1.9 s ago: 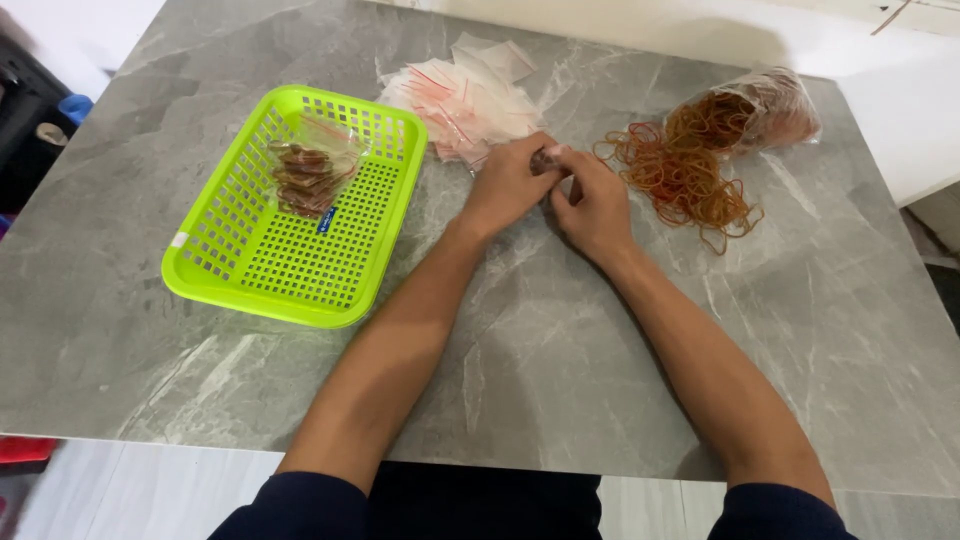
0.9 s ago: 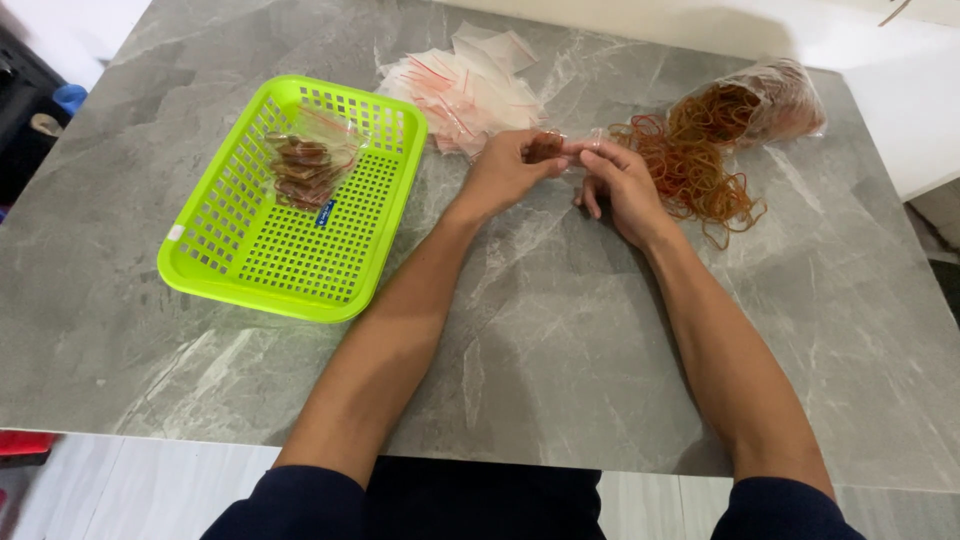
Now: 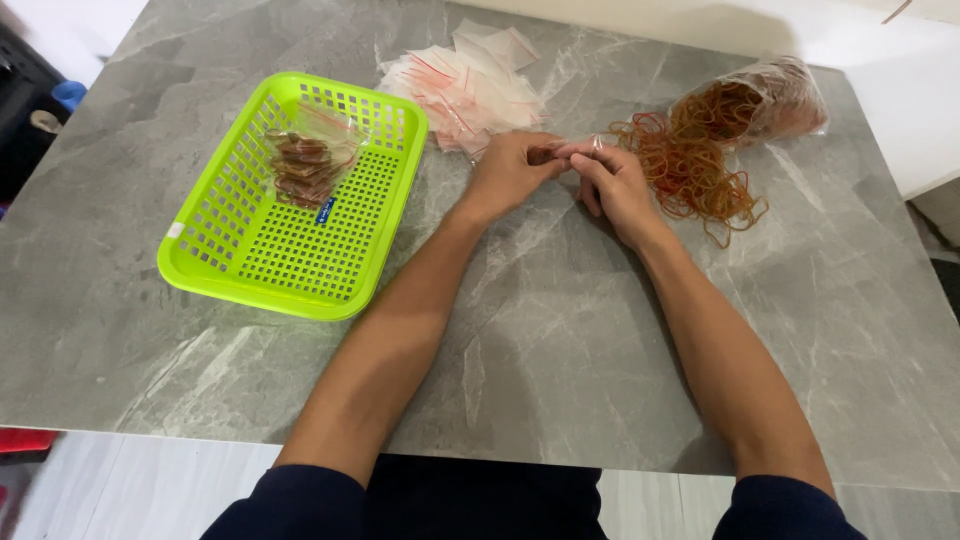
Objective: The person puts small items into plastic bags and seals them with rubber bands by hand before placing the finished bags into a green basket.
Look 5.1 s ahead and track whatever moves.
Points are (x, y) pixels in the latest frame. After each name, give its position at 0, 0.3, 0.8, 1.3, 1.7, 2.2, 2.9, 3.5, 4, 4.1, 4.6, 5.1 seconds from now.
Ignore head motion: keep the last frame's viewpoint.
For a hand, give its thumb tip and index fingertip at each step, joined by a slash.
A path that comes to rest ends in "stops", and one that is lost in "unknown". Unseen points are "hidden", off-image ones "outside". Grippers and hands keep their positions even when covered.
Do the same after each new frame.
small clear bag with rubber bands: (561, 152) (558, 155) (564, 154) (562, 153) (574, 173) (578, 154) (572, 144) (574, 157) (559, 186) (562, 187) (562, 189) (559, 176)
left hand: (569, 168)/(574, 150) (573, 173)/(578, 150) (577, 169)/(582, 155) (573, 172)/(572, 137) (563, 162)/(568, 148) (572, 168)/(567, 158) (567, 155)/(557, 147) (571, 172)/(563, 159) (567, 139)/(555, 154) (566, 139)/(559, 155) (566, 153)/(559, 160) (552, 138)/(549, 143)
right hand: (575, 156)/(560, 148) (568, 164)/(550, 152) (574, 152)/(561, 178) (580, 144)/(582, 131) (596, 135)/(594, 137) (568, 152)/(573, 152) (568, 160)/(576, 155) (577, 144)/(577, 140) (564, 154)/(559, 168) (567, 150)/(568, 176) (572, 154)/(573, 163) (564, 151)/(569, 190)

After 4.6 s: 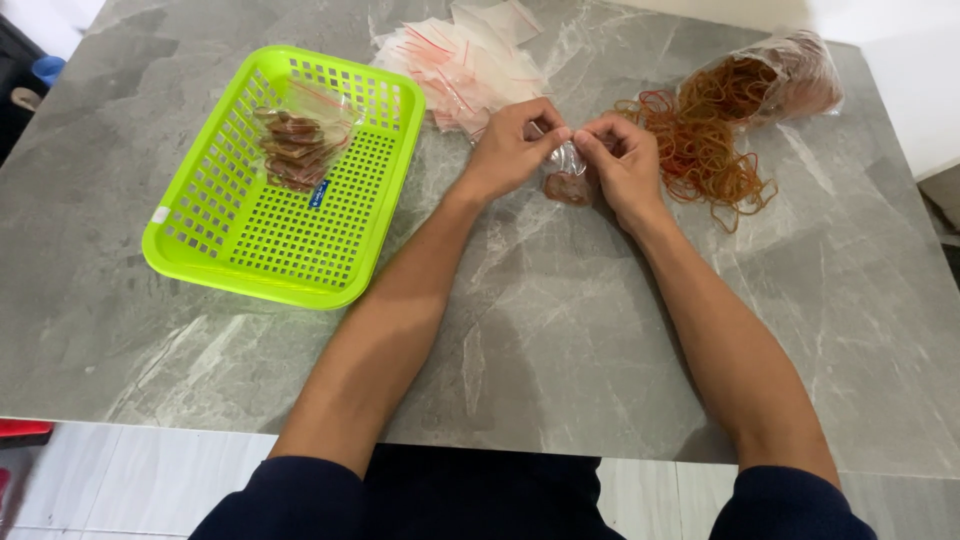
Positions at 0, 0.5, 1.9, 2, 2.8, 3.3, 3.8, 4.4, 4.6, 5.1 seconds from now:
small clear bag with rubber bands: (566, 170) (563, 156) (563, 156) (566, 154) (588, 128) (579, 132) (560, 114) (405, 107) (375, 167) (359, 178)
left hand: (571, 131)/(563, 138) (556, 115)/(553, 120) (562, 114)/(558, 119) (563, 112)/(556, 118) (556, 116)/(551, 105) (551, 124)/(562, 113) (539, 110)/(544, 101) (541, 138)/(540, 123) (562, 124)/(553, 127) (554, 135)/(553, 136)
right hand: (577, 132)/(578, 142) (569, 129)/(573, 171) (587, 118)/(570, 172) (585, 115)/(575, 169) (602, 116)/(619, 103) (594, 120)/(602, 109) (572, 130)/(573, 91) (428, 107)/(406, 67) (356, 153)/(368, 153) (317, 205)/(379, 218)

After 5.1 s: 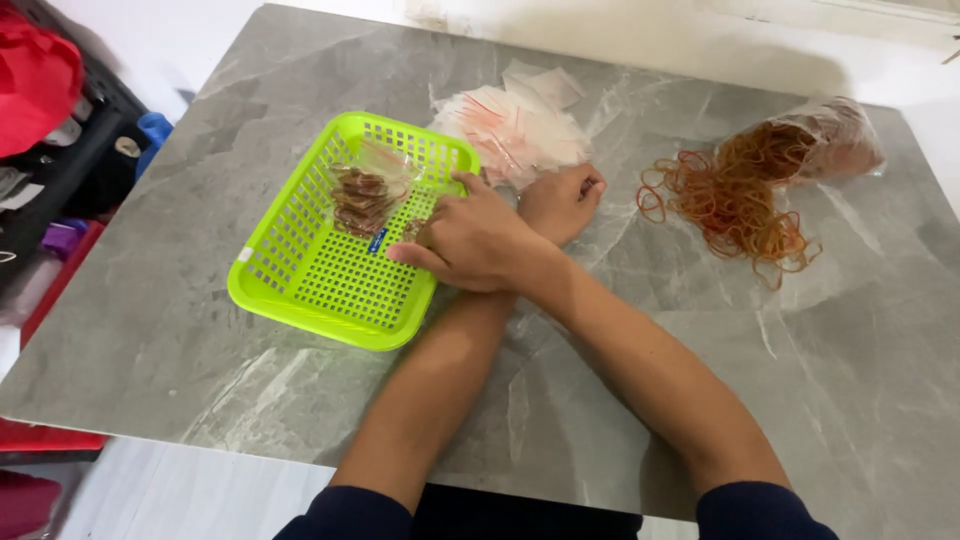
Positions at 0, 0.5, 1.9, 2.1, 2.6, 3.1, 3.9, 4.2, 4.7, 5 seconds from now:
small clear zip bag: hidden hidden (583, 141) (601, 141) (598, 164) (602, 174) (599, 172) (604, 170) (613, 159) (617, 155)
left hand: (599, 187)/(597, 187) (596, 212)/(587, 211) (617, 224)/(592, 232) (611, 204)/(605, 213) (600, 168)/(600, 154) (606, 187)/(608, 170) (604, 165)/(604, 170) (609, 168)/(613, 168) (600, 172)/(603, 175) (604, 181)/(605, 171)
right hand: (391, 248)/(439, 260) (585, 111)/(573, 104) (589, 137)/(586, 132) (613, 126)/(621, 120) (604, 168)/(610, 157) (613, 168)/(610, 171) (610, 177)/(614, 175) stops

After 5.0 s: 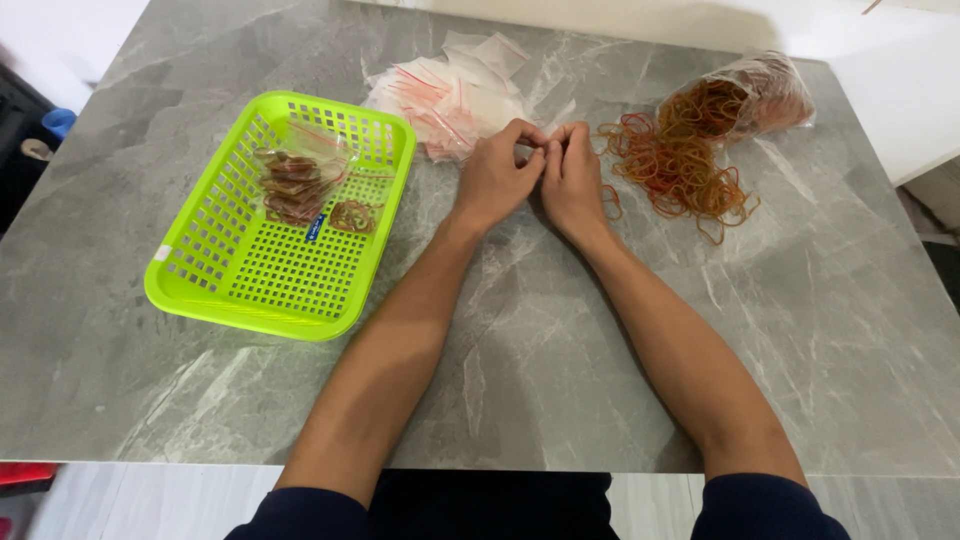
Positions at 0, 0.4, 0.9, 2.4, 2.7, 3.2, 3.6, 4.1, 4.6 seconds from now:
small clear zip bag: (552, 125) (551, 125) (544, 134) (534, 128) (531, 130) (525, 130) (523, 129) (521, 119) (524, 132)
left hand: (542, 152)/(543, 142) (543, 149)/(546, 145) (533, 151)/(533, 147) (519, 148)/(525, 113) (520, 153)/(533, 120) (520, 154)/(525, 114) (523, 153)/(518, 112) (525, 125)/(516, 112) (509, 146)/(514, 108)
right hand: (554, 146)/(555, 144) (553, 145)/(554, 144) (552, 146)/(551, 149) (553, 149)/(559, 146) (550, 149)/(553, 148) (544, 160)/(541, 157) (541, 157)/(539, 161) (534, 157)/(535, 161) (548, 153)/(554, 153)

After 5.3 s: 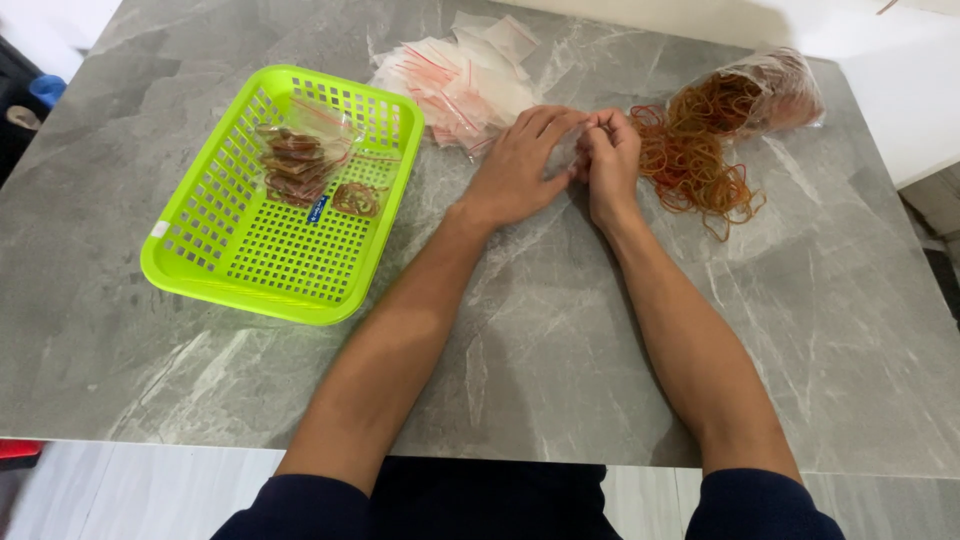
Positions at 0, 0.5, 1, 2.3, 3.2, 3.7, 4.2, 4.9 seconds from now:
small clear zip bag: (569, 147) (558, 147) (557, 141) (547, 137) (548, 145) (558, 153) stops
pile of loose rubber bands: (689, 165) (689, 165) (689, 165) (689, 165) (689, 165) (659, 143) (661, 140) (668, 155)
left hand: (572, 176)/(586, 120) (559, 150)/(578, 117) (572, 148)/(569, 126) (562, 143)/(556, 132) (569, 151)/(552, 146) (576, 164)/(562, 155) stops
right hand: (587, 129)/(587, 129) (575, 132)/(572, 140) (578, 115)/(576, 123) (586, 105)/(582, 119) (777, 158)/(795, 175) (598, 175)/(681, 145) (669, 151)/(701, 131) (750, 135)/(751, 133)

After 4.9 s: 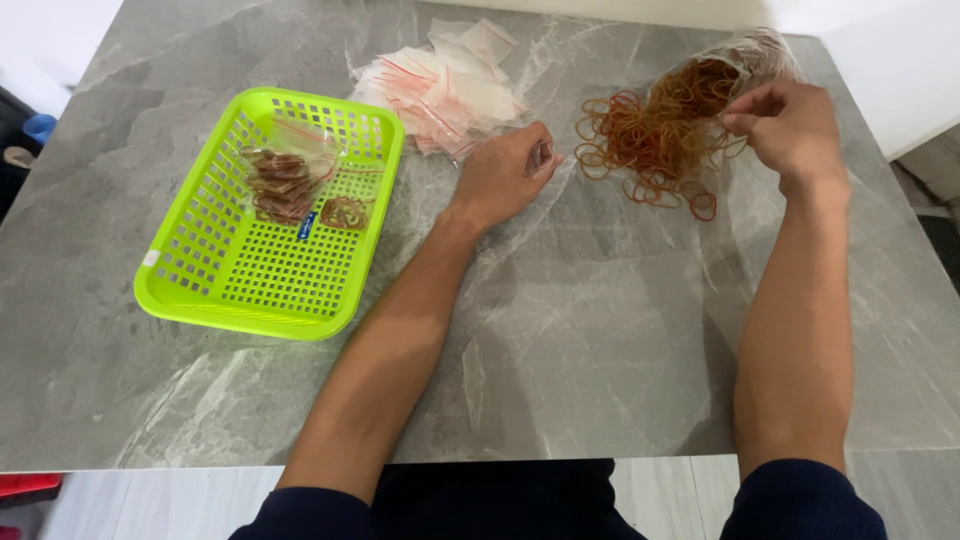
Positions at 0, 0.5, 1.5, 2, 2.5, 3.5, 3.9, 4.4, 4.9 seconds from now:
small clear zip bag: (542, 156) (542, 157) (541, 156) (546, 156) (549, 159) (541, 160) (543, 163) (544, 166) (553, 172)
single tan rubber band: (726, 141) (717, 114) (722, 76) (607, 166) (585, 183) (559, 167) (560, 162) (559, 164) (558, 170)
left hand: (557, 161)/(544, 156) (557, 161)/(544, 156) (555, 161)/(543, 155) (560, 165)/(549, 154) (563, 168)/(553, 157) stops
right hand: (729, 118)/(730, 115) (749, 95)/(750, 84) (738, 45)/(731, 39) (618, 159)/(609, 192) (585, 176)/(588, 168) (569, 173)/(562, 149) (564, 165)/(570, 155) (557, 163)/(560, 152) (562, 166)/(573, 163)

